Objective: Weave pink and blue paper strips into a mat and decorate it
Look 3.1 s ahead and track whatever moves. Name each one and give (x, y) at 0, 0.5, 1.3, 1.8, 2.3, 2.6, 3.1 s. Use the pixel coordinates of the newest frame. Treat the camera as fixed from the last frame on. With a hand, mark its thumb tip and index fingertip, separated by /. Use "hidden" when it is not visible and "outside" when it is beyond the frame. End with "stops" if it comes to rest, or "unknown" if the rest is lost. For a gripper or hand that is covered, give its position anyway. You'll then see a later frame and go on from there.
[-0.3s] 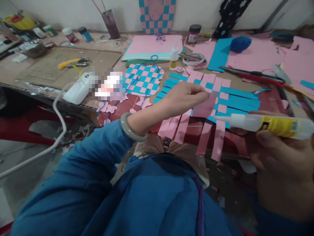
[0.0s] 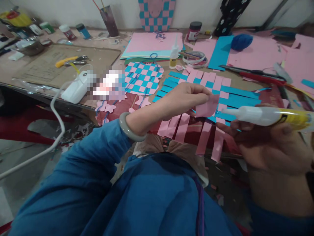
white glue bottle with yellow label: (274, 117) (271, 109) (221, 122) (217, 119) (216, 115) (217, 115) (221, 115)
left hand: (206, 91)/(214, 100) (198, 115)/(207, 116) (201, 105)/(197, 111) stops
right hand: (284, 125)/(260, 116) (284, 117)/(257, 112) (208, 126)/(213, 112) (206, 121)/(210, 113) (206, 119)/(209, 115) (206, 118)/(209, 116) (209, 117)/(210, 114)

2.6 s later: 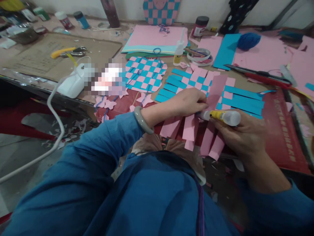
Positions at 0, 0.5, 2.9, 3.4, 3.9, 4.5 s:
pink and blue woven paper mat with loose strip ends: (206, 93) (206, 92) (206, 97) (208, 101) (208, 97) (207, 96)
white glue bottle with yellow label: (222, 117) (227, 117) hidden hidden outside (245, 129)
left hand: (205, 105)/(201, 112) (205, 106)/(201, 111) (201, 114)/(208, 117) (228, 153)/(231, 151) (240, 102)/(229, 114) (228, 86)/(224, 99)

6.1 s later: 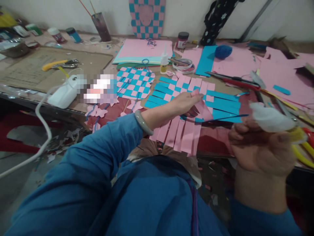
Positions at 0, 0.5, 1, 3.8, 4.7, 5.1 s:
white glue bottle with yellow label: (281, 123) outside outside (227, 76) stops
left hand: (207, 92)/(203, 104) (212, 130)/(201, 127) (206, 142)/(195, 130) (159, 124)/(162, 120) (156, 149)/(158, 128) (155, 148)/(158, 133)

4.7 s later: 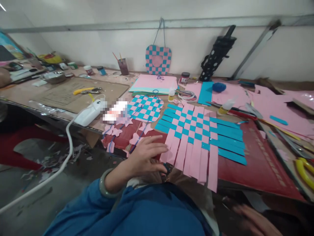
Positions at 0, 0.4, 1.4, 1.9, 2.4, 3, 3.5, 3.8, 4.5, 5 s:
pink and blue woven paper mat with loose strip ends: (192, 128) (192, 128) (192, 128) (192, 128) (192, 128) (196, 128) (197, 128) (195, 130) (193, 130) (198, 124)
left hand: (167, 171)/(168, 151) (165, 170)/(168, 155) (170, 170)/(173, 156) (163, 172)/(165, 160) (165, 161)/(167, 159) (176, 131)/(177, 132) (178, 123)/(181, 124) (170, 162)/(180, 142) (178, 158)/(183, 156) (190, 120)/(188, 122)

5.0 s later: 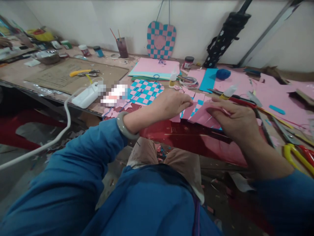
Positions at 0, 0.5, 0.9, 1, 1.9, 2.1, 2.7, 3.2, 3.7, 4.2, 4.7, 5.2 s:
pink and blue woven paper mat with loose strip ends: (197, 108) (202, 95) (189, 115) (189, 121) (188, 124) (189, 124) (186, 125) (187, 123) (186, 124) stops
left hand: (189, 102)/(188, 105) (202, 66)/(197, 79) (190, 141)/(189, 140) (186, 150)/(189, 146) (175, 134)/(169, 114) (175, 132)/(170, 115) (176, 143)/(172, 127) (166, 141)/(167, 131) (168, 140)/(169, 131) (170, 136)/(169, 125) (176, 128)/(170, 112) (176, 127)/(170, 114)

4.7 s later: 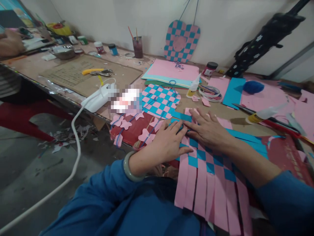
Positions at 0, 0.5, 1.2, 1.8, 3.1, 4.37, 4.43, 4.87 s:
pink and blue woven paper mat with loose strip ends: (206, 151) (206, 149) (206, 149) (206, 149) (205, 147) (206, 146) (206, 147) (205, 143)
left hand: (194, 150)/(187, 128) (194, 150)/(187, 130) (194, 150)/(187, 129) (192, 149)/(187, 131) (192, 149)/(188, 128) (182, 113)/(181, 114) (182, 114)/(181, 115) (183, 113)/(184, 107)
right hand: (187, 131)/(182, 122) (188, 122)/(187, 114) (188, 125)/(185, 116) (209, 130)/(204, 122) (211, 131)/(207, 120) (189, 133)/(184, 124) (188, 133)/(184, 124) (213, 125)/(210, 116)

